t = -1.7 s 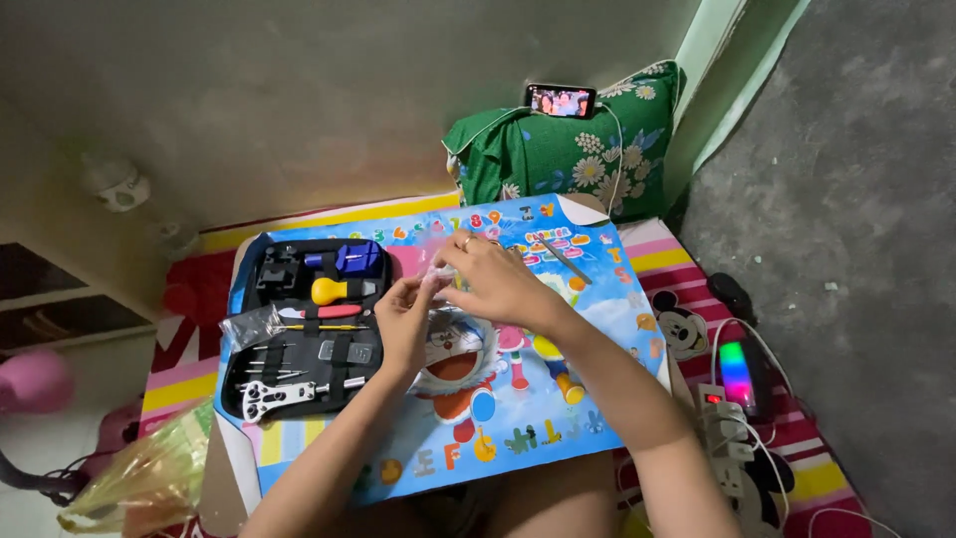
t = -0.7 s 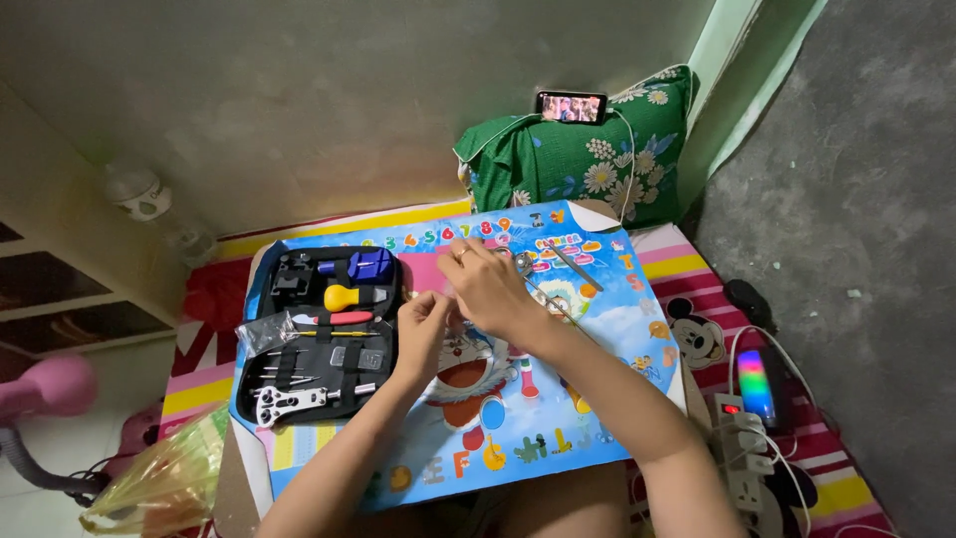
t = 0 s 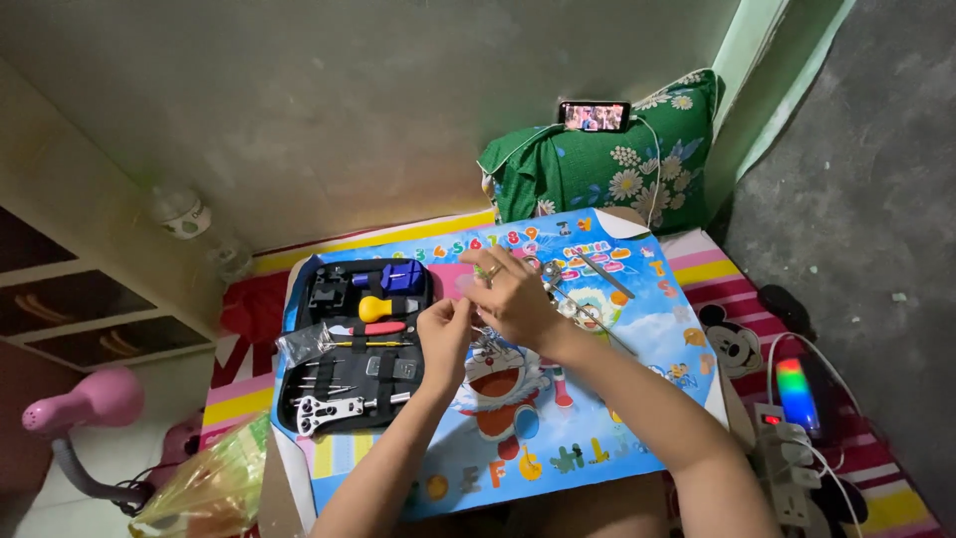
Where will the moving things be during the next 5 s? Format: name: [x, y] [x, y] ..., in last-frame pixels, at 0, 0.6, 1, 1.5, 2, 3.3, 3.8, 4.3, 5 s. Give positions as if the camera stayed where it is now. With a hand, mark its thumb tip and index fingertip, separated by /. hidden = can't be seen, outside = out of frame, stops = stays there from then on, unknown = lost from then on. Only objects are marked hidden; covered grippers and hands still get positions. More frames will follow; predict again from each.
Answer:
small clear plastic bag: [468, 287] [448, 280] [451, 289] [449, 296] [453, 288] [456, 287] [458, 292] [460, 294] [466, 292]
left hand: [471, 300]/[476, 320] [450, 287]/[461, 305] [472, 297]/[477, 320] [478, 305]/[475, 335] [443, 284]/[449, 290] [445, 286]/[448, 297] [448, 291]/[446, 302] stops
right hand: [475, 277]/[475, 293] [484, 288]/[455, 280] [492, 303]/[482, 293] [490, 315]/[494, 313] [477, 322]/[442, 286] [474, 342]/[443, 283] [473, 342]/[454, 296] [480, 344]/[454, 285] [483, 338]/[486, 314]

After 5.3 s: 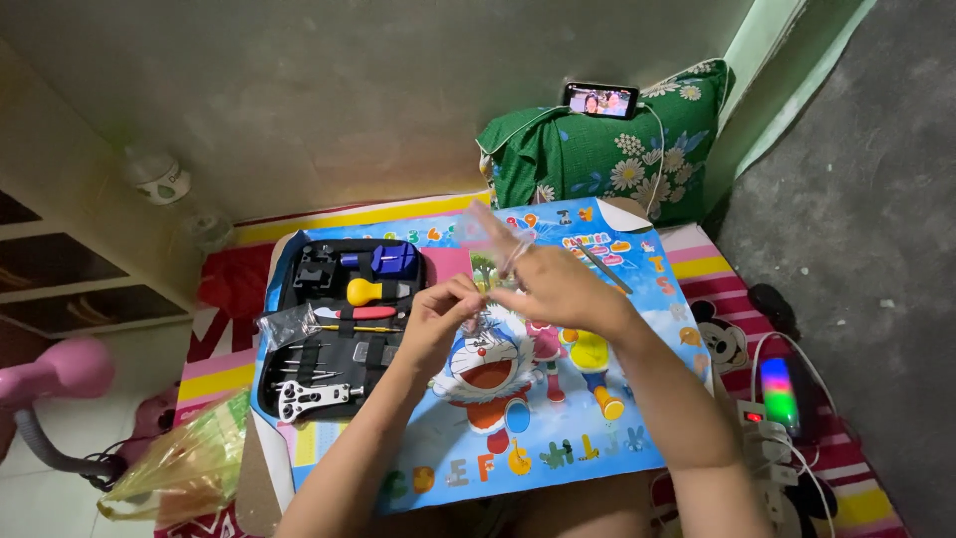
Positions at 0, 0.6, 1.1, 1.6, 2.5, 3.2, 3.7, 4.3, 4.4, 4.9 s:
small clear plastic bag: [494, 239] [468, 279] [471, 293] [468, 293] [477, 312] [443, 291] [412, 307] [434, 320] [441, 325] [429, 324]
metal tweezers: [605, 271] [605, 271] [605, 271] [605, 271] [605, 271] [605, 271] [605, 271] [609, 247] [603, 249] [517, 302]
left hand: [480, 296]/[474, 307] [411, 266]/[463, 273] [432, 265]/[462, 282] [446, 269]/[457, 280] [498, 331]/[499, 285] [472, 290]/[465, 286] [445, 306]/[437, 302] [468, 323]/[461, 316] [475, 331]/[468, 321] [462, 328]/[451, 323]
right hand: [483, 292]/[479, 254] [487, 313]/[499, 295] [486, 321]/[456, 292] [479, 320]/[480, 320] [482, 321]/[492, 327] [551, 263]/[541, 261] [617, 262]/[626, 258] [619, 250]/[621, 249] [608, 254]/[609, 247] [506, 300]/[510, 306]

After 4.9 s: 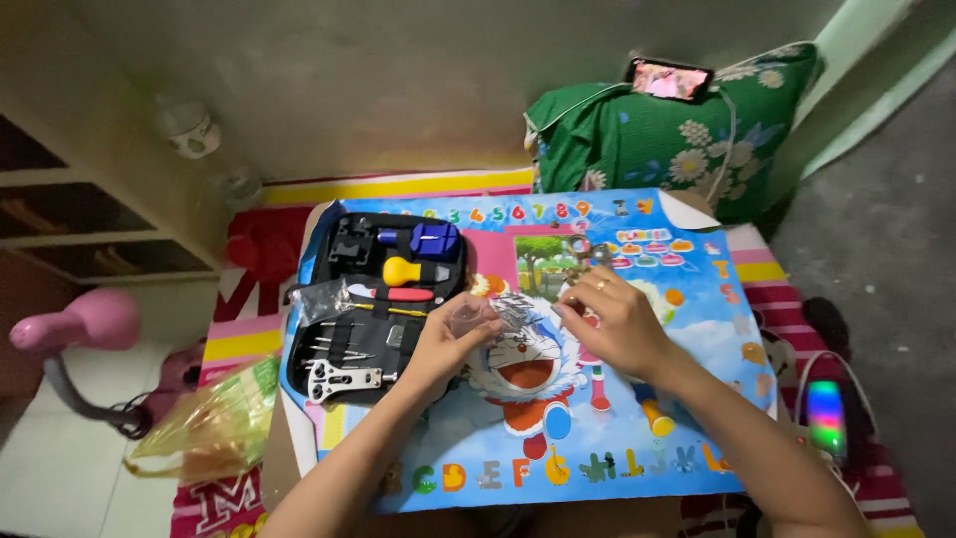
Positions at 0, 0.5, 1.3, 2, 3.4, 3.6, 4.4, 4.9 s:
small clear plastic bag: [469, 317] [470, 318] [477, 324] [492, 335] [498, 347] [488, 333] [482, 329] [501, 347]
metal tweezers: [575, 309] [569, 299] [550, 329] [597, 298] [594, 308] [579, 318] [572, 324] [584, 324]
left hand: [503, 325]/[492, 318] [501, 327]/[496, 316] [502, 337]/[499, 327] [513, 353]/[512, 341] [522, 372]/[521, 355] [515, 352]/[510, 341] [515, 346]/[508, 336] [523, 362]/[519, 352]
right hand: [557, 302]/[561, 308] [566, 311]/[562, 312] [549, 341]/[547, 342] [575, 315]/[571, 314] [578, 321]/[577, 323] [565, 324]/[562, 327] [554, 327]/[554, 335] [561, 334]/[559, 337]

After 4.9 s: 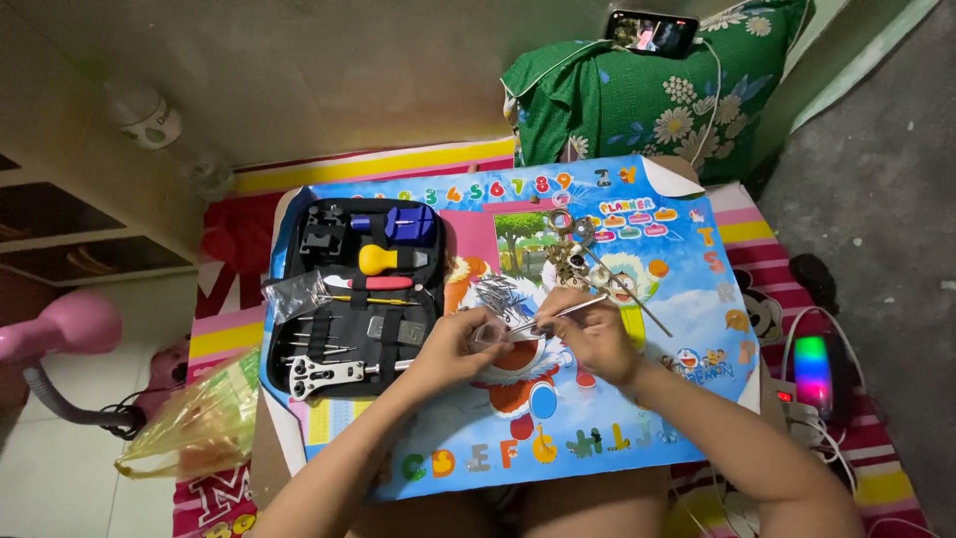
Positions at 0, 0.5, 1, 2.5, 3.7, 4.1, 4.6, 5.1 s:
small clear plastic bag: [484, 335] [487, 338] [471, 313] [463, 308] stops
metal tweezers: [562, 312] [551, 315] [566, 299] [574, 287] [561, 291] [559, 291] [551, 295] [550, 298]
left hand: [507, 349]/[503, 339] [504, 352]/[503, 338] [501, 332]/[494, 326] [498, 321]/[488, 314] stops
right hand: [543, 320]/[540, 323] [533, 322]/[531, 319] [552, 302]/[548, 307] [565, 282]/[556, 297] [548, 292]/[545, 303] [550, 290]/[539, 296] [546, 293]/[532, 298] [546, 298]/[528, 300]

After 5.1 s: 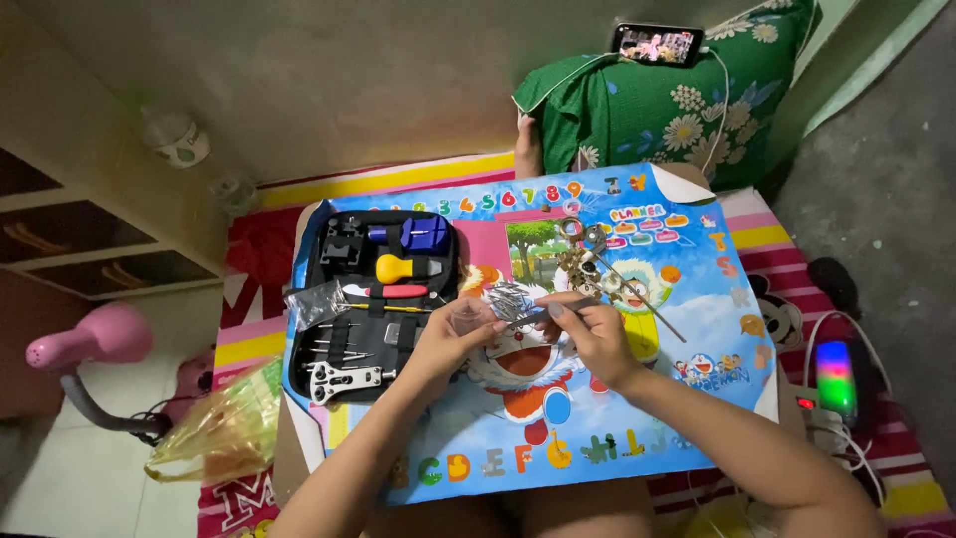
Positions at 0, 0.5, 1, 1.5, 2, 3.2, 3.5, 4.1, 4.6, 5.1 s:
small clear plastic bag: [472, 315] [471, 315] [471, 317] [472, 317] [471, 315] [469, 319] [479, 324] [489, 335] stops
metal tweezers: [559, 306] [562, 306] [560, 313] [561, 314] [587, 294] [572, 307] [568, 299] [584, 310] [576, 290] [585, 288]
left hand: [506, 325]/[498, 319] [505, 325]/[496, 319] [505, 326]/[498, 320] [507, 326]/[499, 322] [504, 325]/[494, 320] [497, 329]/[493, 321] [503, 337]/[500, 328] [509, 347]/[506, 336] stops
right hand: [554, 307]/[537, 309] [570, 299]/[550, 302] [572, 302]/[551, 307] [571, 305]/[549, 311] [580, 289]/[572, 291] [558, 300]/[561, 303] [554, 294]/[557, 298] [577, 304]/[581, 311] [566, 292]/[572, 291] [572, 287]/[577, 293]

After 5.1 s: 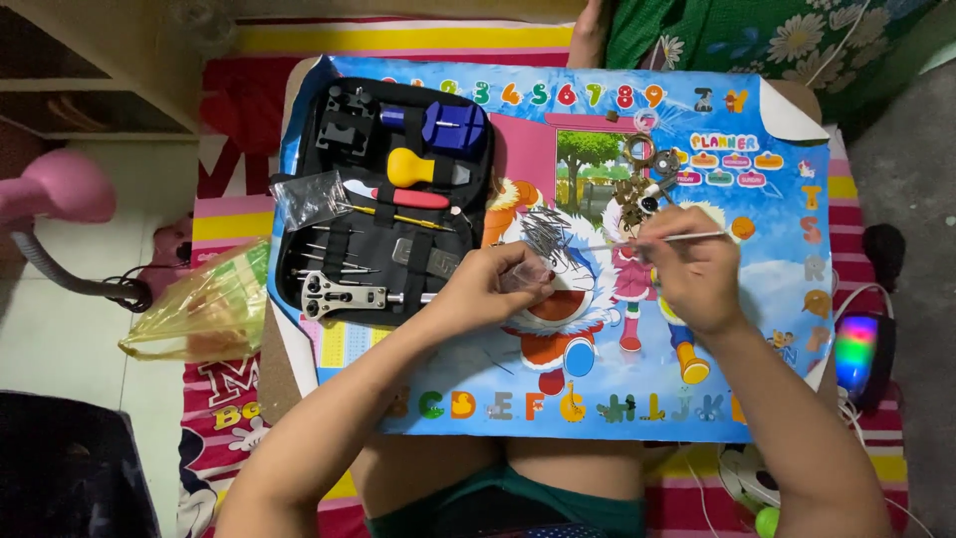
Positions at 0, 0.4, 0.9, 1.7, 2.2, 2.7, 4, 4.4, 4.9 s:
metal tweezers: [654, 241] [645, 262] [640, 231] [662, 252] [640, 263] [635, 235] [647, 238] [637, 277] [633, 231]
right hand: [637, 236]/[642, 245] [643, 253]/[641, 257] [625, 226]/[626, 231] [643, 238]/[638, 245] [636, 258]/[632, 265] [616, 227]/[614, 229] [630, 228]/[625, 231] [624, 271]/[620, 280] [615, 230]/[615, 229]

